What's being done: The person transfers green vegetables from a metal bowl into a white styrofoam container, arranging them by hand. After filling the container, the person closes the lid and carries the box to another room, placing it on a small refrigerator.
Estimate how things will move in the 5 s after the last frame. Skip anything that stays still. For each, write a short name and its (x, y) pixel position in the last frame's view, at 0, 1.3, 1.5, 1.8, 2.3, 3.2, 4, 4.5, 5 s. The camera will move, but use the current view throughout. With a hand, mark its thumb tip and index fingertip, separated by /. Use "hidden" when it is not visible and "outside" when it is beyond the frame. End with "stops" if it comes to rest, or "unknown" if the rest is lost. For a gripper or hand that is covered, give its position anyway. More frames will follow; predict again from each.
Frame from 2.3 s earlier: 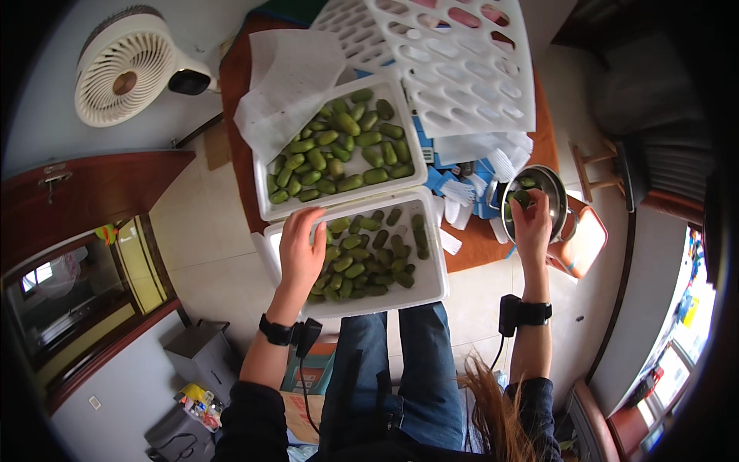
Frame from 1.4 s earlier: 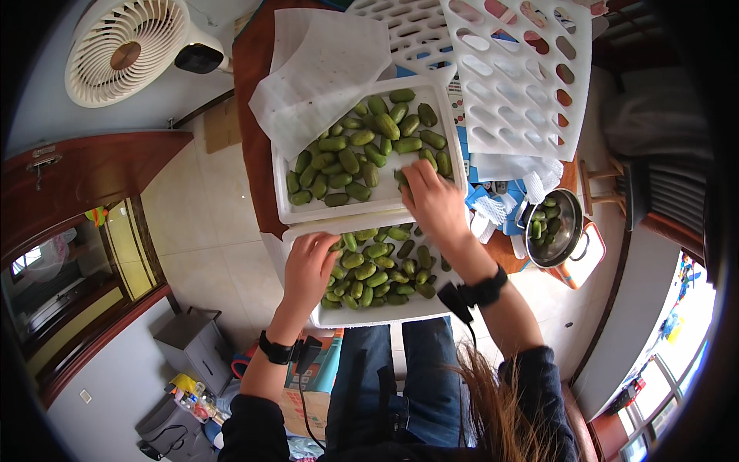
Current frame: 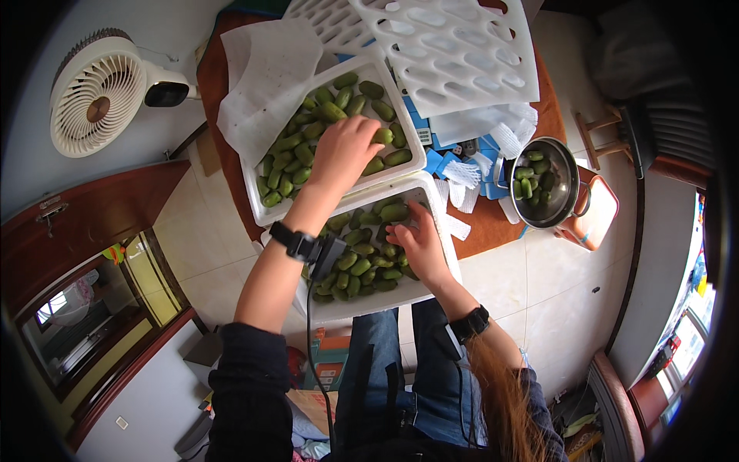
small green oval vegetable: (382, 135) (376, 248) (367, 247) (388, 235) (412, 221) hidden hidden hidden hidden
small green oval vegetable: (397, 157) (397, 157) (397, 157) (397, 157) (397, 157) (398, 156) (393, 232) hidden hidden
left hand: (377, 144)/(377, 127) (383, 257)/(376, 224) (373, 255)/(371, 226) (390, 245)/(389, 226) (411, 232)/(406, 215) (399, 161)/(395, 147) (404, 232)/(400, 224) (410, 221)/(399, 206) (350, 129)/(351, 108)
right hand: (398, 224)/(404, 204) (435, 230)/(444, 199) (434, 227)/(443, 197) (434, 230)/(443, 199) (426, 233)/(437, 202) (424, 232)/(423, 216) (430, 233)/(421, 208) (439, 233)/(426, 206) (431, 221)/(427, 196)

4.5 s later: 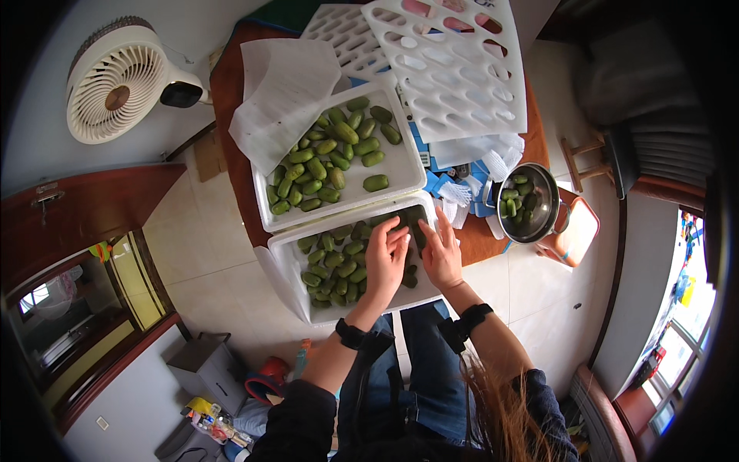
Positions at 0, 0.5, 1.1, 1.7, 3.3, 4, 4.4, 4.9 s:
translucent white foam sheet: (283, 95) (283, 95) (283, 95) (283, 95) (252, 56) (263, 90) stops
small green oval vegetable: hidden hidden (267, 180) (248, 142) (221, 110) (395, 294) (420, 272) hidden
small green oval vegetable: hidden hidden hidden (367, 149) (397, 245) hidden hidden hidden
left hand: (407, 234)/(399, 220) (357, 148)/(360, 129) (277, 177)/(262, 158) (251, 137)/(247, 135) (229, 97)/(224, 94) (394, 300)/(395, 279) (415, 279)/(416, 264) (289, 202)/(274, 185)
right hand: (431, 247)/(421, 221) (426, 234)/(425, 211) (388, 133)/(377, 114) (366, 151)/(368, 126) (400, 250)/(403, 235) (420, 272)/(416, 265) (439, 246)/(439, 227) (439, 246)/(444, 229)

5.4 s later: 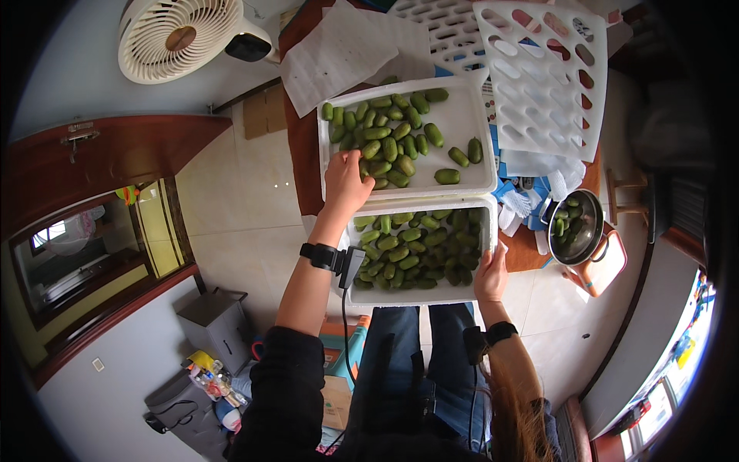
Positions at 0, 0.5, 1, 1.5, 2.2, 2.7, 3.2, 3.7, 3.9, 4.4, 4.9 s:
small green oval vegetable: hidden (352, 167) (337, 165) (337, 165) (337, 165) (337, 165) (337, 165) (337, 165) (337, 165) (337, 165) (323, 164)
small green oval vegetable: hidden hidden (385, 165) (358, 232) (381, 228) (388, 225) (397, 230) (401, 235) (400, 237) (393, 234) hidden
left hand: (369, 175)/(356, 153) (365, 169)/(354, 156) (384, 171)/(378, 158) (360, 240)/(353, 229) (378, 239)/(376, 225) (387, 234)/(383, 217) (395, 241)/(392, 220) (400, 246)/(402, 221) (400, 242)/(406, 226) (396, 241)/(394, 225) (346, 184)/(346, 169)

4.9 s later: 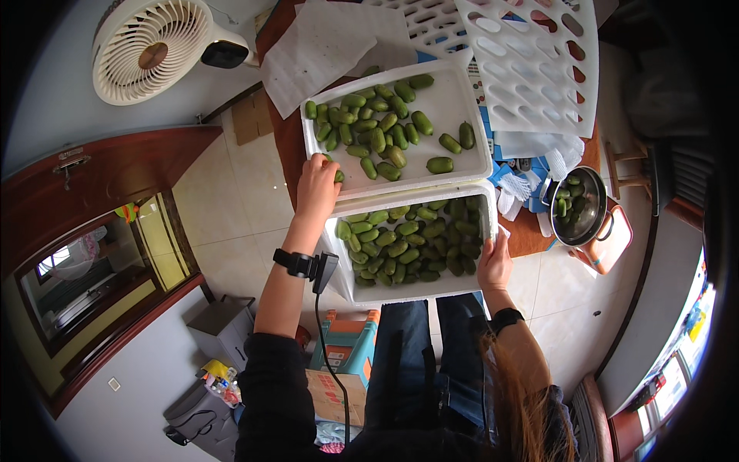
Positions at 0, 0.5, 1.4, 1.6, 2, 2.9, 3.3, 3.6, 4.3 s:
small green oval vegetable: (338, 176) (338, 176) (393, 231) (379, 229) hidden hidden hidden hidden hidden
small green oval vegetable: hidden (368, 167) (368, 167) (368, 167) (368, 167) (363, 158) (374, 173) (366, 173) (373, 268)
small green oval vegetable: (421, 122) (421, 122) (421, 122) (421, 122) (421, 122) (421, 122) (421, 122) (408, 136) (444, 241)
left hand: (338, 181)/(336, 167) (312, 159)/(301, 154) (389, 231)/(382, 225) (388, 233)/(379, 218) (392, 220)/(391, 202) (374, 171)/(364, 148) (382, 182)/(375, 167) (374, 178)/(368, 167) (382, 272)/(378, 263)
right hand: (487, 239)/(497, 224) (487, 240)/(498, 225) (487, 240)/(497, 224) (487, 239)/(497, 223) (486, 240)/(496, 224) (487, 243)/(498, 228) (437, 163)/(440, 141) (404, 145)/(419, 124) (432, 247)/(441, 226)

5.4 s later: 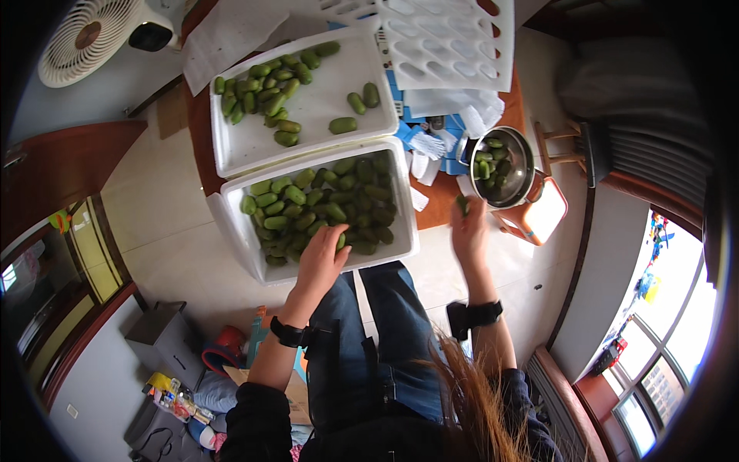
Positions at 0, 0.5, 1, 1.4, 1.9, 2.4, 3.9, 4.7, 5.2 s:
small green oval vegetable: (357, 103) (357, 103) (357, 103) (357, 103) (357, 103) (357, 103) (357, 103) (359, 117) (348, 124)
small green oval vegetable: (341, 240) (372, 228) hidden hidden hidden hidden hidden hidden hidden
small green oval vegetable: (286, 137) (286, 137) (286, 137) (304, 138) (260, 138) (298, 201) hidden hidden hidden
small green oval vegetable: hidden hidden hidden hidden hidden hidden (277, 106) (291, 121) (288, 225)
left hand: (349, 245)/(345, 226) (378, 240)/(361, 235) (283, 174)/(281, 167) (314, 136)/(291, 130) (269, 140)/(268, 129) (301, 211)/(300, 195) (388, 222)/(383, 205) (291, 127)/(287, 108) (293, 228)/(286, 213)
right hand: (451, 207)/(461, 199) (470, 195)/(475, 179) (357, 140)/(352, 123) (340, 128)/(340, 118) (307, 83)/(327, 75) (333, 113)/(341, 120) (408, 190)/(414, 169) (363, 122)/(361, 112) (354, 128)/(350, 113)

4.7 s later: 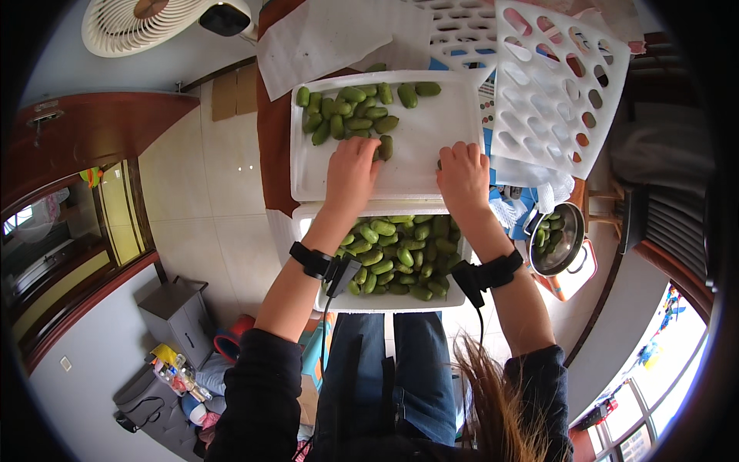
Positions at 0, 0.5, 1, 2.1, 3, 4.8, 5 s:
small green oval vegetable: (442, 165) (432, 171) (427, 154) hidden hidden hidden hidden
small green oval vegetable: (374, 152) (353, 258) hidden hidden hidden hidden hidden
small green oval vegetable: (386, 147) (386, 147) (386, 147) (382, 138) (419, 222) hidden hidden
small green oval vegetable: hidden hidden hidden hidden hidden (290, 135) (315, 173)
small green oval vegetable: hidden hidden hidden hidden hidden (341, 143) (347, 208)
left hand: (375, 160)/(375, 142) (360, 264)/(355, 247) (336, 237)/(334, 227) (367, 279)/(369, 263) (346, 165)/(342, 149) (287, 112)/(294, 130) (308, 169)/(320, 170)
right hand: (444, 170)/(446, 160) (437, 177)/(437, 162) (430, 168)/(434, 152) (385, 148)/(389, 127) (418, 233)/(422, 215) (341, 150)/(357, 142) (348, 218)/(354, 201)

